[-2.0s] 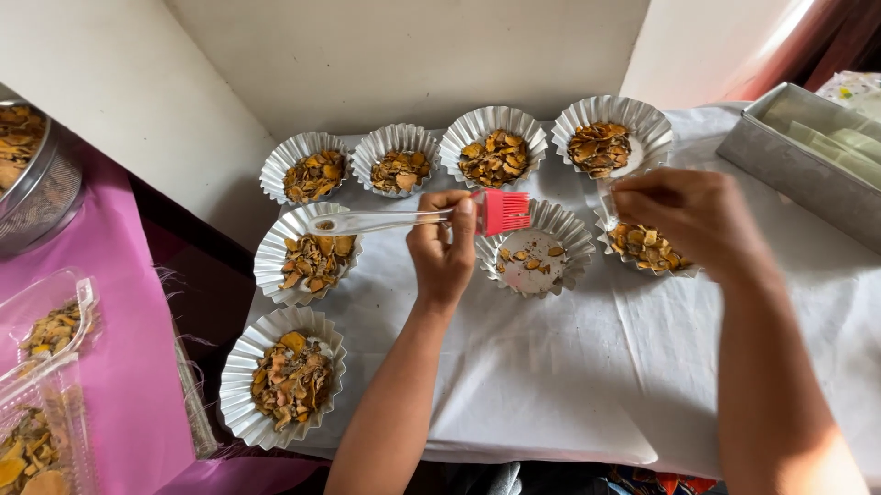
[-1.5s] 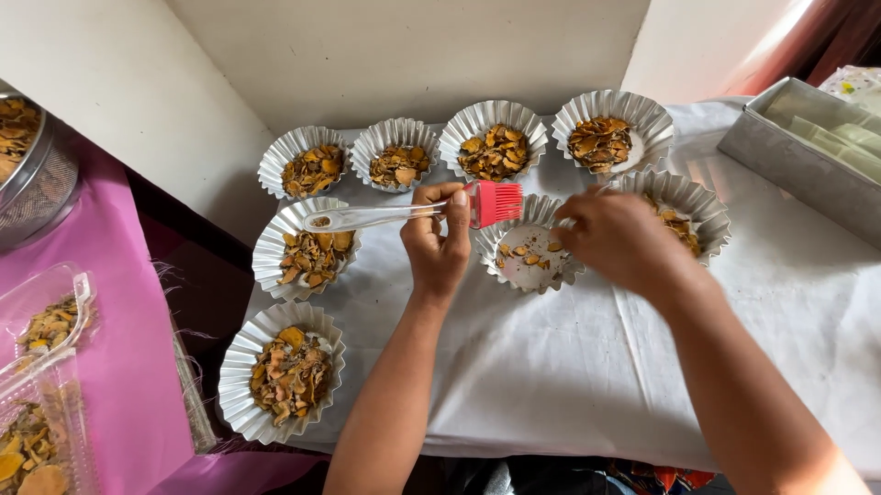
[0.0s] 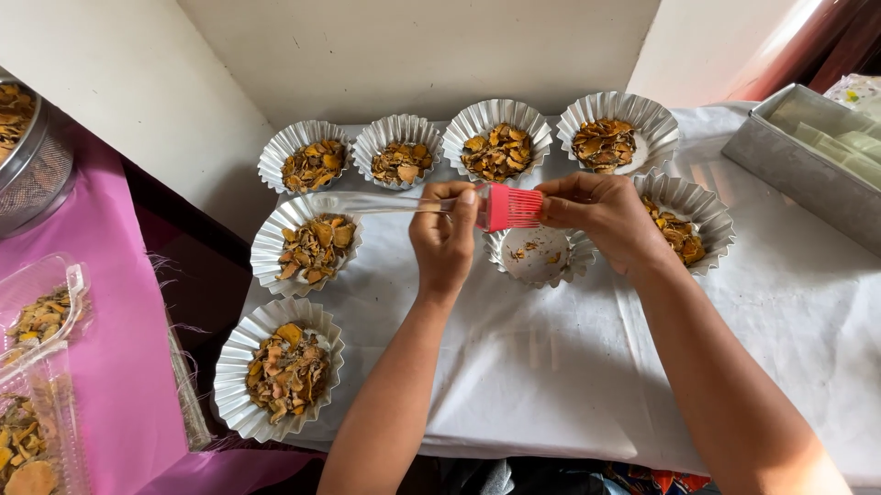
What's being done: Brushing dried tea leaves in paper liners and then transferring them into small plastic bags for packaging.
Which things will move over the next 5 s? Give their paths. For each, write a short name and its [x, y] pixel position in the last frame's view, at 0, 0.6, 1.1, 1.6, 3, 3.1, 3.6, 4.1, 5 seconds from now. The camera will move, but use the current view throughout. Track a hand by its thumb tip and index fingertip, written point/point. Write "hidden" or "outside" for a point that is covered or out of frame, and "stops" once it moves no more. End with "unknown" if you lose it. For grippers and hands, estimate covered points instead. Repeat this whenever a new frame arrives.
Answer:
red silicone brush with clear handle: [428, 205] [423, 206] [421, 204] [420, 203] [416, 201] [418, 202] [421, 202] [409, 206] [327, 267]
left hand: [471, 192]/[475, 192] [470, 196]/[472, 194] [469, 191]/[470, 189] [467, 188]/[467, 186] [461, 189]/[464, 190] [463, 191]/[465, 190] [469, 187]/[469, 184] [424, 172]/[418, 146] [323, 288]/[326, 244]
right hand: [537, 205]/[539, 194] [619, 197]/[610, 183] [575, 232]/[569, 222] [534, 246]/[531, 238] [627, 201]/[625, 200] [637, 195]/[651, 205] [617, 195]/[624, 204] [597, 204]/[606, 210] [599, 210]/[603, 214]

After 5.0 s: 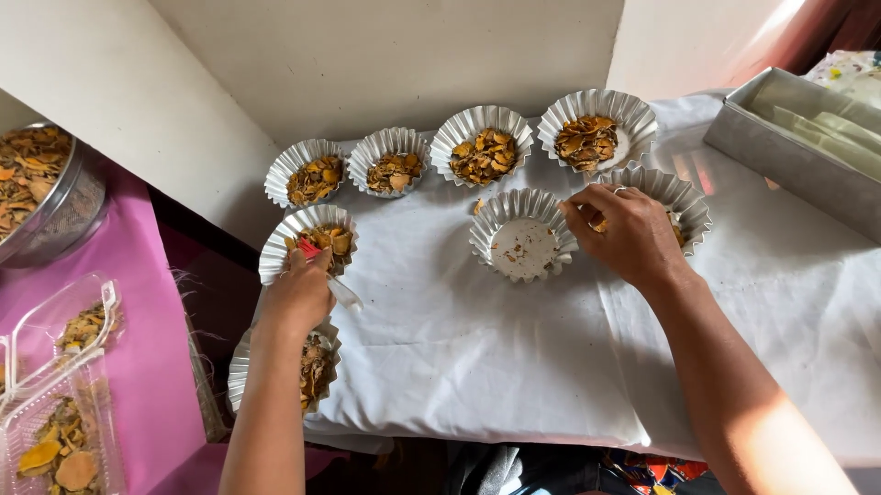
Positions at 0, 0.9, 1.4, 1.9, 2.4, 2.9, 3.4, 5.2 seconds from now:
fluted metal tin with crumbs: [523, 234] [678, 206] [809, 258] [799, 261] [799, 261] [799, 261] [799, 261] hidden
fluted metal tin of dried slices: [648, 217] [648, 217] [648, 217] [590, 240] [580, 246] [580, 246] [580, 246] [492, 233]
left hand: [324, 295]/[326, 254] [385, 337]/[398, 267] [577, 300]/[584, 265] [549, 286]/[562, 278] [481, 224]/[493, 212] [496, 217]/[514, 206] [511, 221]/[514, 208] [523, 271]/[521, 265]
right hand: [569, 208]/[574, 212] [671, 280]/[668, 270] [756, 318]/[778, 264] [698, 302]/[703, 275] [651, 292]/[650, 294] [643, 297]/[643, 295] [639, 308]/[646, 290] unknown

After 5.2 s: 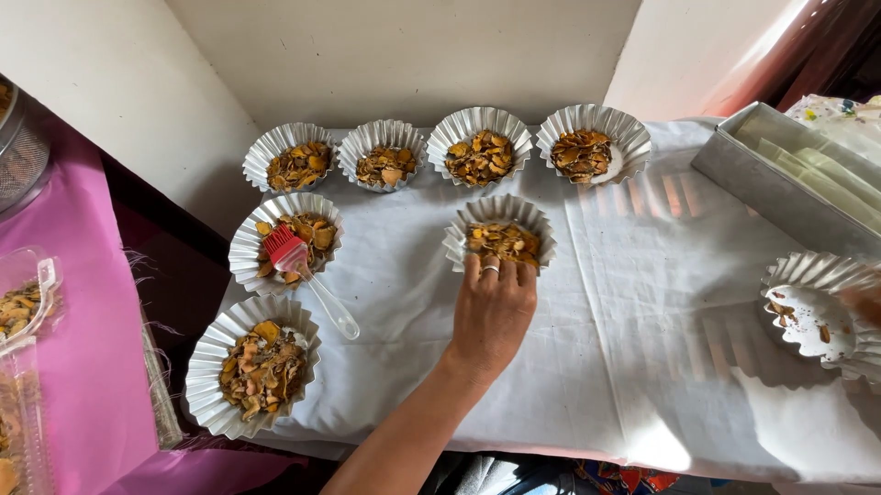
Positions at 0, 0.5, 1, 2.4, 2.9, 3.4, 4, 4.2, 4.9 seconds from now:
fluted metal tin of dried slices: [498, 238] [498, 236] [533, 247] stops
small clear plastic bag: hidden hidden [638, 219] [598, 199] [588, 207] [582, 210] [568, 222] stops
left hand: [519, 279]/[518, 273] [529, 281]/[529, 271] [569, 239]/[550, 183] [517, 200]/[511, 177] [529, 267]/[524, 235] [535, 248]/[533, 237] [554, 221]/[544, 194] [555, 221]/[543, 193] [522, 213]/[540, 182]

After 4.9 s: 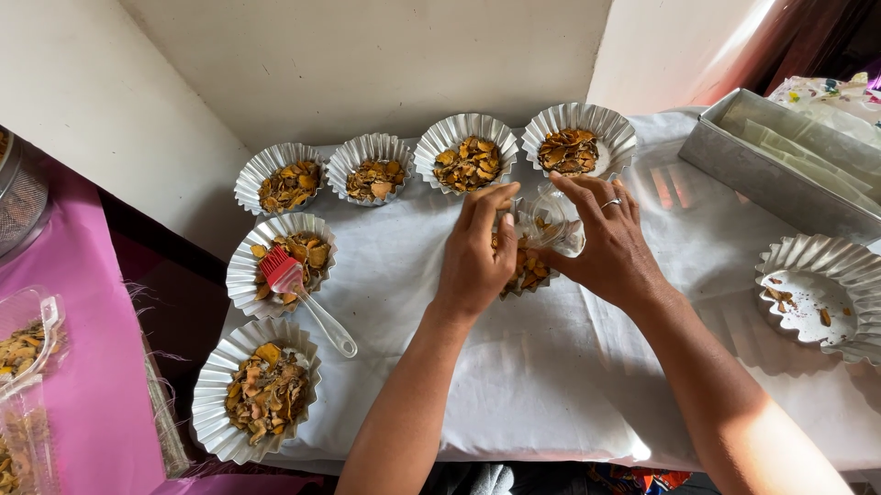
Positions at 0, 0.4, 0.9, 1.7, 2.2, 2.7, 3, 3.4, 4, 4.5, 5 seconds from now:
small clear plastic bag: [549, 221] [560, 220] [560, 220] [551, 225] [552, 222] [558, 211] [593, 182] [608, 175] [584, 190] [571, 209] [556, 224]
left hand: [504, 218]/[520, 187] [527, 271]/[524, 242] [516, 236]/[511, 225] [523, 210]/[515, 190] [528, 218]/[526, 192] [514, 212]/[526, 184] [526, 221]/[534, 206] [527, 235]/[531, 222] [536, 280]/[532, 247] [523, 235]/[524, 220] [529, 222]/[525, 204]
right hand: [537, 254]/[552, 172] [547, 249]/[560, 169] [550, 247]/[559, 168] [537, 258]/[547, 181] [539, 256]/[550, 175] [534, 249]/[575, 164] [553, 214]/[619, 152] [566, 205]/[632, 149] [553, 228]/[597, 159] [557, 241]/[579, 167] [543, 251]/[550, 180]

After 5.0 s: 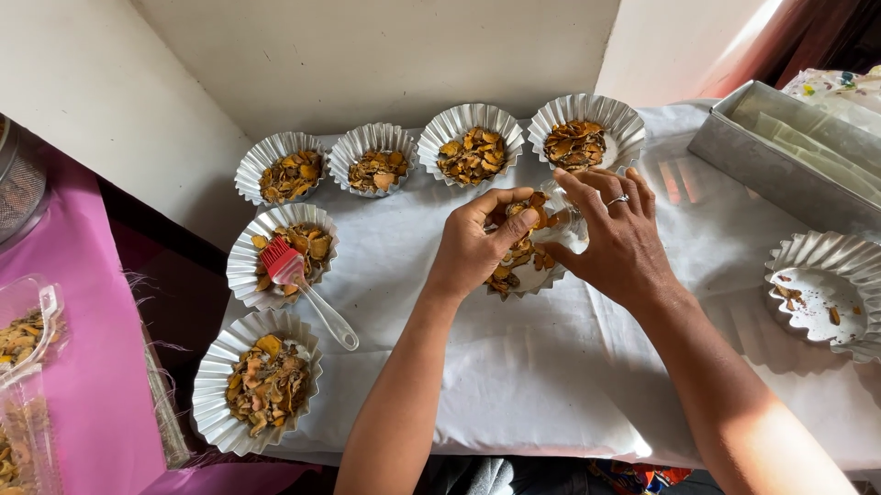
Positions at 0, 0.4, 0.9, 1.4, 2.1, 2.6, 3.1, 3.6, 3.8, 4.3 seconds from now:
small clear plastic bag: [562, 217] [556, 217] [552, 222] [551, 215] [558, 216] [541, 159] [548, 164] [556, 173] [554, 175] [560, 181]
left hand: [535, 215]/[531, 196] [530, 208]/[508, 181] [530, 202]/[528, 185] [515, 207]/[525, 181] [569, 235]/[552, 207] [516, 198]/[515, 181] [522, 202]/[516, 182] [524, 203]/[525, 187] [516, 199]/[516, 182] [547, 219]/[541, 204]
right hand: [547, 245]/[557, 172] [543, 249]/[554, 175] [538, 250]/[549, 178] [539, 245]/[557, 168] [554, 236]/[564, 168] [610, 172]/[634, 133] [605, 174]/[606, 157] [606, 177]/[602, 178] [607, 179]/[604, 182] [611, 180]/[608, 183]

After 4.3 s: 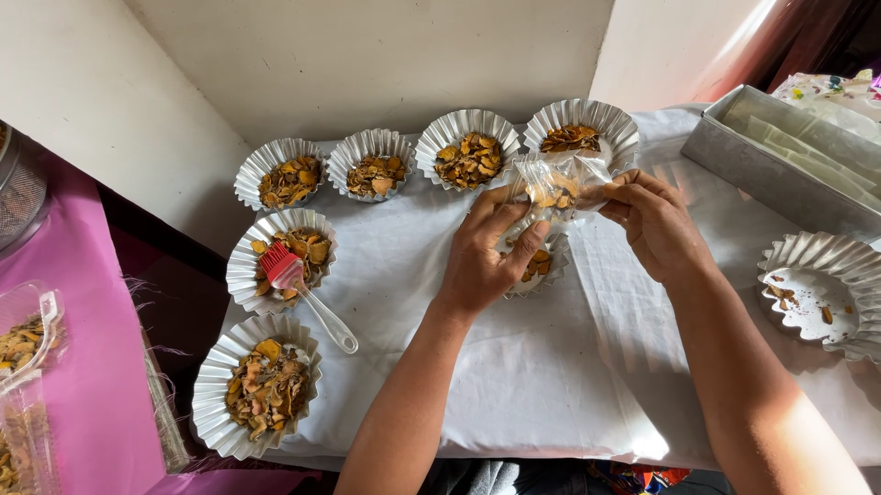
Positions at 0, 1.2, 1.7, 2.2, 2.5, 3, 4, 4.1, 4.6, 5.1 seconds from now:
small clear plastic bag: [557, 186] [557, 184] [568, 210] [588, 199] [576, 206] [569, 212] [565, 214] [565, 213] [560, 212] [561, 220]
left hand: [545, 223]/[539, 208] [533, 222]/[544, 199] [569, 243]/[573, 216] [533, 277]/[521, 238] [517, 281]/[520, 250] [519, 267]/[518, 248] [511, 276]/[517, 258] [511, 270]/[518, 256] [511, 218]/[514, 200] [532, 231]/[536, 214]
right hand: [608, 184]/[605, 187] [608, 183]/[608, 183] [549, 245]/[571, 164] [562, 226]/[600, 156] [551, 236]/[582, 165] [549, 239]/[574, 170] [545, 240]/[568, 174] [546, 238]/[569, 174] [551, 238]/[570, 170] [544, 244]/[560, 179]

